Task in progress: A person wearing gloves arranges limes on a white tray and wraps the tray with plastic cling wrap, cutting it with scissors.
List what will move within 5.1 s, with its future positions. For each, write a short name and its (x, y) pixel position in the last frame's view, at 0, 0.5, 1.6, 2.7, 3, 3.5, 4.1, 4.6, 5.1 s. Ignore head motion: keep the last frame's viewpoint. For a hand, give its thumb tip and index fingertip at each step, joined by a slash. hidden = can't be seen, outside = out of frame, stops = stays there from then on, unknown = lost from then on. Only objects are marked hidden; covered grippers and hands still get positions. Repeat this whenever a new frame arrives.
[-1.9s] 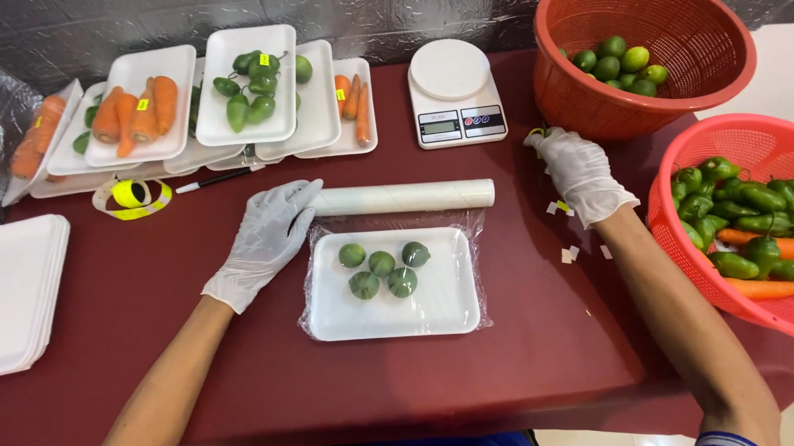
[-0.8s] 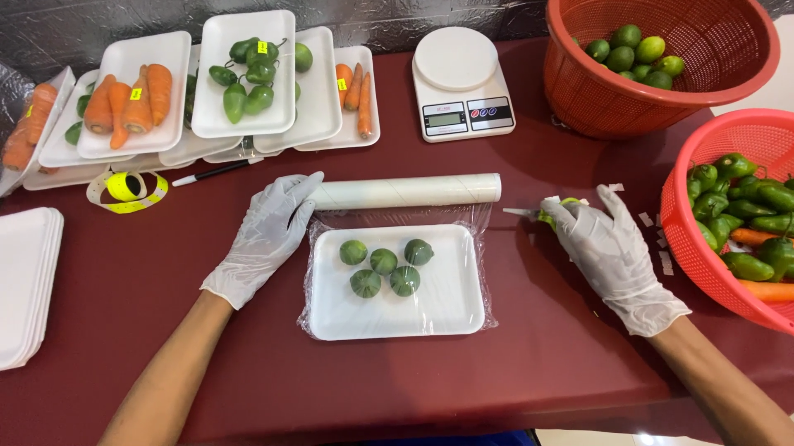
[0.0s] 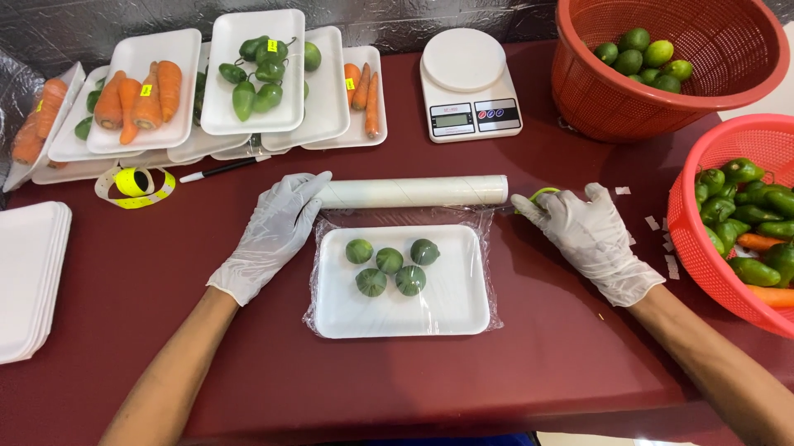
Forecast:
green-handled scissors: (528, 204) (515, 205) (473, 205) (432, 204) (413, 205) (395, 203) (367, 202) (349, 202) (329, 204)
left hand: (318, 203)/(327, 177) (318, 203)/(327, 177) (320, 203)/(329, 179) (318, 202)/(326, 181) (319, 202)/(323, 179) (314, 204)/(323, 182) (304, 199)/(313, 171) (300, 197)/(317, 171) (293, 194)/(313, 168)
right hand: (551, 210)/(518, 198) (535, 211)/(502, 199) (498, 207)/(466, 198) (460, 203)/(438, 196) (443, 202)/(425, 197) (421, 207)/(415, 203) (376, 211)/(390, 200) (356, 209)/(366, 195) (341, 208)/(344, 199)

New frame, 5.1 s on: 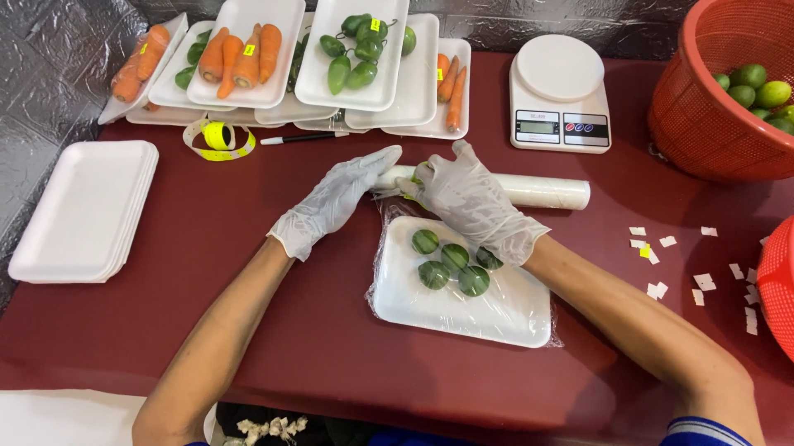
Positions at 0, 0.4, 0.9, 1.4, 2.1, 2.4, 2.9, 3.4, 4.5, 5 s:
roll of cling wrap: (479, 187) (479, 186) (478, 180) (468, 165) (451, 156) stops
green-handled scissors: (409, 188) (400, 186) (400, 180) (460, 162) (587, 209) stops
left hand: (378, 173)/(401, 151) (380, 166)/(404, 152) (389, 167)/(407, 155) (383, 176)/(396, 153) (363, 162)/(372, 137) (377, 159)/(371, 141) (380, 162)/(376, 141) (400, 198)/(375, 213) (393, 214)/(389, 190) (394, 233)/(394, 195)
right hand: (418, 195)/(422, 186) (409, 189)/(416, 185) (409, 178)/(417, 179) (473, 175)/(462, 153) (607, 227)/(607, 198) (543, 237)/(549, 221) (547, 236)/(549, 230) (536, 232)/(534, 223) (406, 209)/(407, 207) (412, 211)/(414, 212)

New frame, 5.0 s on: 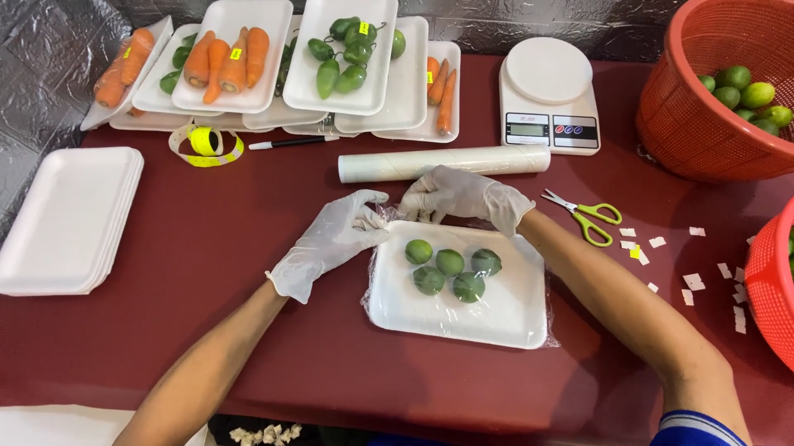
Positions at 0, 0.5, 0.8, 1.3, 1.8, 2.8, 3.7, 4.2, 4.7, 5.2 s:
white foam tray of limes with cling film: (458, 282) (459, 290) (455, 303) (452, 309) (453, 305) (449, 303) (435, 308) (427, 319) (417, 321) (408, 323)
left hand: (387, 238)/(386, 199) (387, 245)/(391, 206) (400, 239)/(405, 217) (403, 240)/(407, 208) (399, 238)/(405, 208) (395, 240)/(402, 208) (415, 247)/(424, 215) (411, 252)/(424, 220) (415, 256)/(432, 222) (421, 270)/(438, 233)
right hand: (404, 215)/(407, 216) (416, 226)/(417, 219) (412, 236)/(411, 232) (431, 250)/(428, 240) (436, 241)/(434, 237) (444, 239)/(445, 237) (426, 241)/(424, 241) (450, 262)/(449, 251) (441, 264)/(439, 254) (452, 266)/(451, 258)

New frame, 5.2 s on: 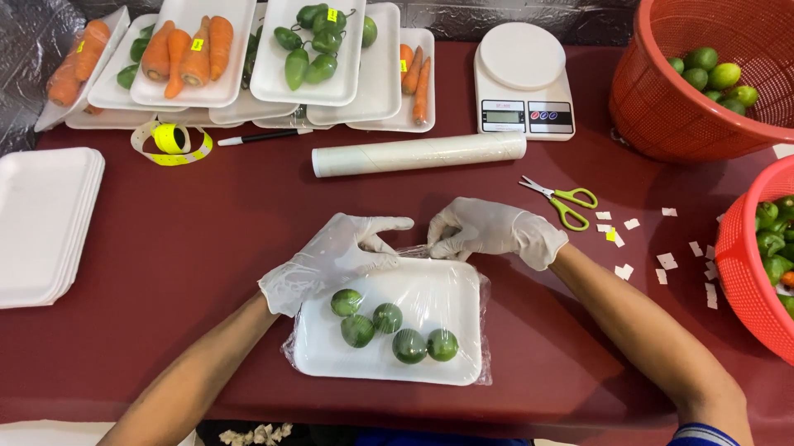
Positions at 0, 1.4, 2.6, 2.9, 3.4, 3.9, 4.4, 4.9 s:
white foam tray of limes with cling film: (390, 318) (392, 316) (402, 315) stops
left hand: (399, 265)/(415, 226) (396, 262)/(410, 225) (393, 250)/(401, 220) (374, 223)/(386, 216) (363, 231)/(361, 219) (349, 246)/(346, 223) (354, 241)/(353, 228) (374, 242)/(381, 216)
right hand: (431, 259)/(430, 251) (453, 263)/(444, 253) (437, 256)/(434, 243) (416, 264)/(417, 254) (428, 258)/(431, 258) (431, 260)/(431, 258) (430, 259)/(431, 257) (422, 255)/(424, 251)

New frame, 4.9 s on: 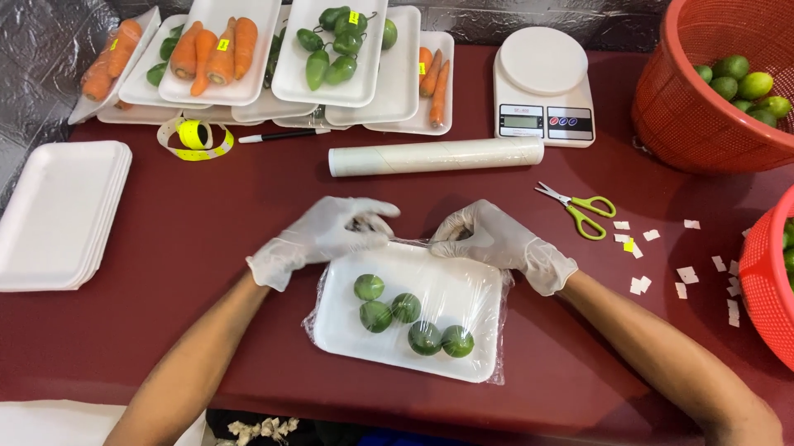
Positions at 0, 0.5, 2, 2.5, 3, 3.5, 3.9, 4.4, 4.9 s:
white foam tray of limes with cling film: (408, 311) (405, 313) (409, 304) (394, 308) (390, 309) (386, 311) (385, 314) (393, 316) (415, 324)
left hand: (385, 242)/(393, 216) (388, 253)/(401, 225) (375, 265)/(395, 231) (355, 275)/(380, 240) (378, 250)/(389, 221) (391, 225)/(394, 224) (409, 229)/(411, 216) (402, 219)/(407, 224) (407, 228)/(409, 232)
right hand: (432, 256)/(434, 252) (438, 253)/(436, 248) (456, 229)/(454, 228) (455, 247)/(453, 232) (441, 234)/(440, 228) (435, 244)/(433, 232) (427, 245)/(432, 234) (433, 235)/(436, 229) (443, 236)/(442, 231)

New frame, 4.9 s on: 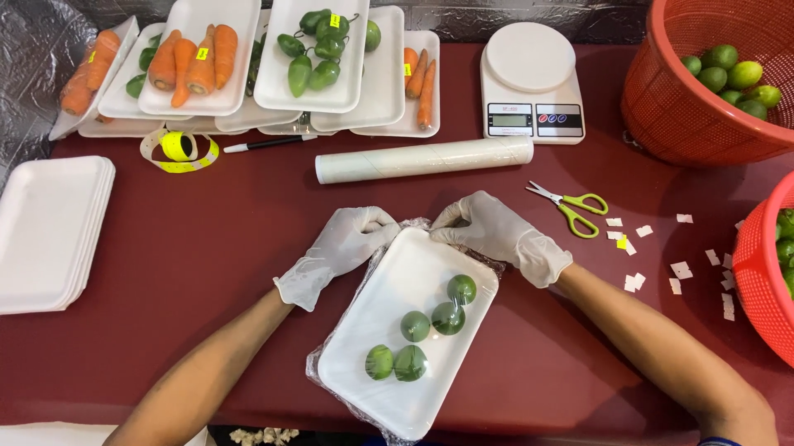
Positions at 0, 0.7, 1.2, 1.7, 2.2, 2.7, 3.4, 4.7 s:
white foam tray of limes with cling film: (408, 331) (400, 334) (406, 333) (407, 334) (404, 329) (407, 321) (406, 311) (423, 300)
left hand: (397, 233)/(400, 237) (409, 230)/(410, 227) (406, 230)/(407, 225) (409, 230)/(409, 224) (405, 228)/(406, 222) (399, 223)/(401, 217) (390, 214)/(390, 211) (388, 211)/(390, 206)
right hand: (434, 241)/(432, 235) (418, 243)/(414, 237) (428, 241)/(427, 233) (421, 231)/(421, 236) (429, 239)/(429, 238) (441, 236)/(440, 225) (450, 228)/(451, 218) (463, 216)/(464, 210)

